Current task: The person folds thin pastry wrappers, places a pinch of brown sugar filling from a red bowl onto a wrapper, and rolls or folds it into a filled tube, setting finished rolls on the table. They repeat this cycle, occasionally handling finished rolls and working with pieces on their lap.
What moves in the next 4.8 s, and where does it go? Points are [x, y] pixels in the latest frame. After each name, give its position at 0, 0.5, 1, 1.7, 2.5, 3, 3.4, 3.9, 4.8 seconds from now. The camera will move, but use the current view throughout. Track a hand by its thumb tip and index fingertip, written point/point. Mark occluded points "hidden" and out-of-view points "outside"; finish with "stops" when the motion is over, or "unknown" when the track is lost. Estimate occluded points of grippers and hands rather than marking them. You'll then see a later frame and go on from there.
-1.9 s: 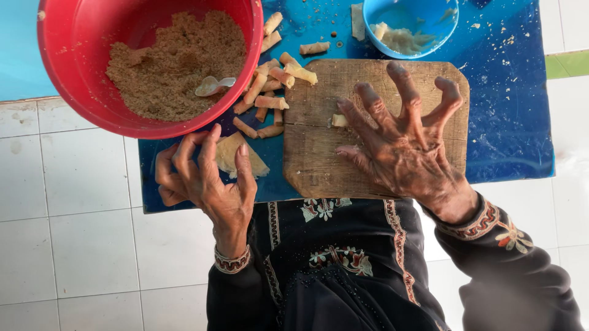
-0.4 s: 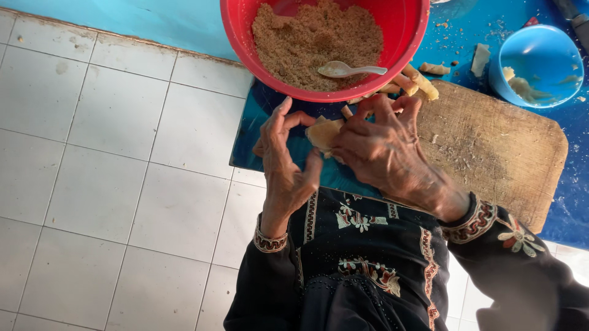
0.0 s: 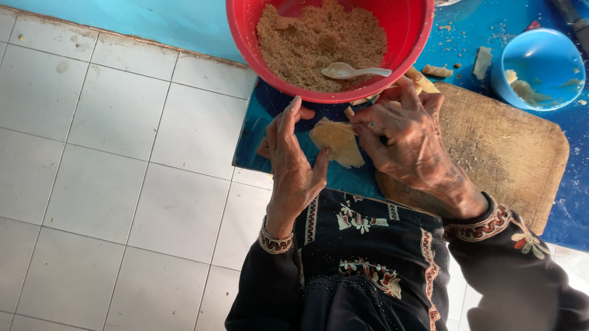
white plastic spoon: [352, 72] [352, 72] [352, 72] [352, 72] [352, 72] [352, 72] [352, 72] [352, 72] [372, 37]
thin pastry wrapper: [342, 140] [469, 147] [445, 182] [444, 185] [441, 183] [445, 185] [441, 184] [450, 183] [448, 179]
left hand: [329, 152]/[295, 100] [327, 151]/[289, 104] [426, 209]/[427, 190] [421, 214]/[420, 192] [423, 212]/[423, 192] [422, 212]/[421, 192] [422, 213]/[421, 193] [428, 209]/[426, 190] [427, 201]/[424, 186]
right hand: [358, 133]/[356, 123] [474, 177]/[474, 168] [460, 205]/[467, 182] [502, 124]/[524, 113] [453, 188]/[452, 166] [470, 193]/[469, 168] [453, 204]/[447, 179] [400, 74]/[401, 55] [408, 28]/[409, 33]

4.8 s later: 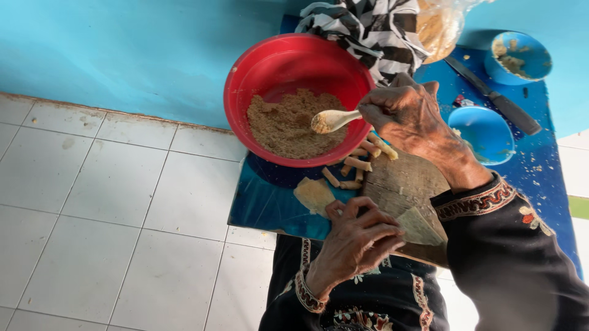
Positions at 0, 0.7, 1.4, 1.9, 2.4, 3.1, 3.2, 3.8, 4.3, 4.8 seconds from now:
white plastic spoon: [337, 119] [406, 176] [414, 231] [419, 231] [336, 130] [337, 135] stops
left hand: [403, 249]/[398, 235] [396, 247]/[392, 235] [388, 246]/[385, 225] [389, 245]/[384, 225] [389, 244]/[387, 224] [387, 235]/[388, 228] [388, 238]/[391, 231] [386, 245]/[399, 234] [403, 250]/[410, 238] [401, 253]/[407, 242]
right hand: [363, 112]/[364, 114] [447, 177]/[441, 176] [452, 260]/[457, 241] [455, 257]/[457, 241] [377, 159]/[372, 132] [434, 249]/[439, 241] [435, 248]/[442, 240] [432, 246]/[440, 237] [431, 245]/[441, 238] [425, 252]/[426, 241]

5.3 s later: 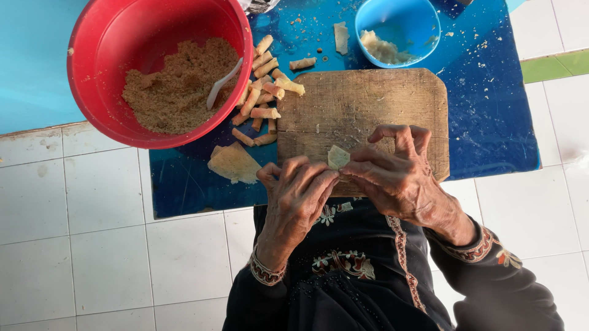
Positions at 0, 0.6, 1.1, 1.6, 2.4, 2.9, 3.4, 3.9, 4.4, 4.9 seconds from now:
thin pastry wrapper: [339, 160] [336, 157] [335, 160] [335, 156] [334, 154] [333, 153] [333, 150] [329, 141] [326, 126] [260, 93]
left hand: [337, 184]/[335, 172] [333, 177]/[333, 166] [335, 181]/[337, 165] [329, 178]/[330, 162] [329, 175]/[330, 158] [330, 172]/[332, 155] [329, 164]/[328, 148] [260, 164]/[246, 147] [223, 160]/[202, 141] [220, 161]/[206, 141]
right hand: [346, 188]/[346, 169] [347, 179]/[343, 165] [348, 170]/[342, 159] [348, 175]/[340, 160] [344, 175]/[341, 155] [346, 167]/[341, 150] [350, 169]/[339, 149] [329, 166]/[326, 121] [335, 129]/[331, 118] [245, 176]/[239, 163]

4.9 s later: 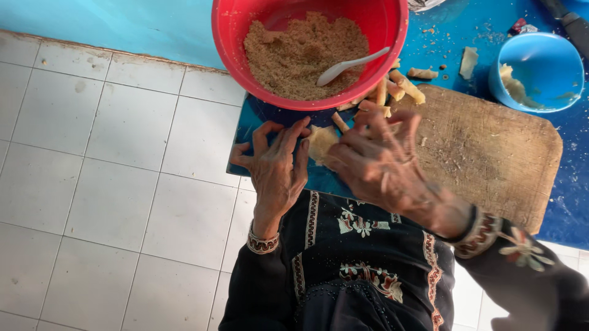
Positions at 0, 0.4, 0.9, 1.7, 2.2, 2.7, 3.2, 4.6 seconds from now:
thin pastry wrapper: [323, 144] [322, 141] [393, 143] [446, 218] [432, 214] [440, 198] [439, 190] [441, 196]
left hand: [306, 142]/[303, 118] [312, 150]/[296, 111] [317, 144]/[300, 109] [460, 225]/[454, 198] [416, 206]/[417, 193] [419, 190]/[421, 173] [405, 203]/[417, 199] [411, 208]/[417, 184]
right hand: [330, 165]/[333, 151] [334, 147]/[335, 135] [422, 132]/[396, 117] [449, 210]/[448, 184] [440, 221]/[449, 209] [443, 210]/[452, 195] [436, 214]/[448, 202] [505, 121]/[497, 100]

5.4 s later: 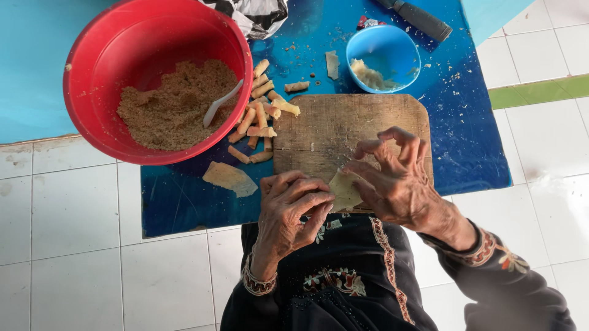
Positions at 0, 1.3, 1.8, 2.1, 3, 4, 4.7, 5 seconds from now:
white plastic spoon: [221, 102] [221, 102] [221, 102] [221, 102] [221, 102] [221, 102] [225, 92] [203, 107]
right hand: [355, 190]/[348, 170] [371, 184]/[353, 168] [357, 203]/[344, 181] [390, 185]/[366, 170] [362, 183]/[347, 169] [379, 173]/[375, 163] [251, 83]/[253, 84] [205, 98]/[200, 88]

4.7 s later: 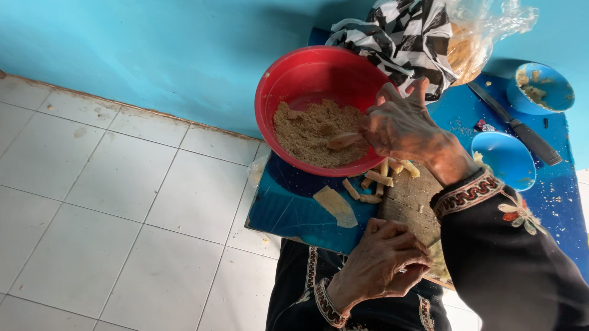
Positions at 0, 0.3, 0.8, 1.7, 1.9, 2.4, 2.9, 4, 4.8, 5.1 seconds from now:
white plastic spoon: [348, 140] [337, 146] [364, 136] [451, 264] [449, 265] [446, 266] [448, 267] [333, 137] stops
thin pastry wrapper: [439, 260] [436, 264] [443, 258] [435, 269] [433, 269] [435, 270] [436, 271] [429, 268] stops
left hand: [423, 273]/[426, 265] [428, 275]/[430, 266] [426, 272]/[423, 265] [412, 281]/[413, 263] [413, 281]/[413, 263] [413, 282]/[415, 263] [413, 284]/[416, 263] [406, 281]/[406, 259] [390, 282]/[410, 265] [409, 279]/[418, 265]
right hand: [374, 142]/[374, 143] [345, 140]/[343, 131] [388, 127]/[388, 127] [482, 275]/[481, 266] [486, 282]/[480, 264] [482, 286]/[479, 269] [483, 275]/[483, 271] [457, 282]/[467, 267] [448, 283]/[461, 274] [444, 282]/[457, 270]

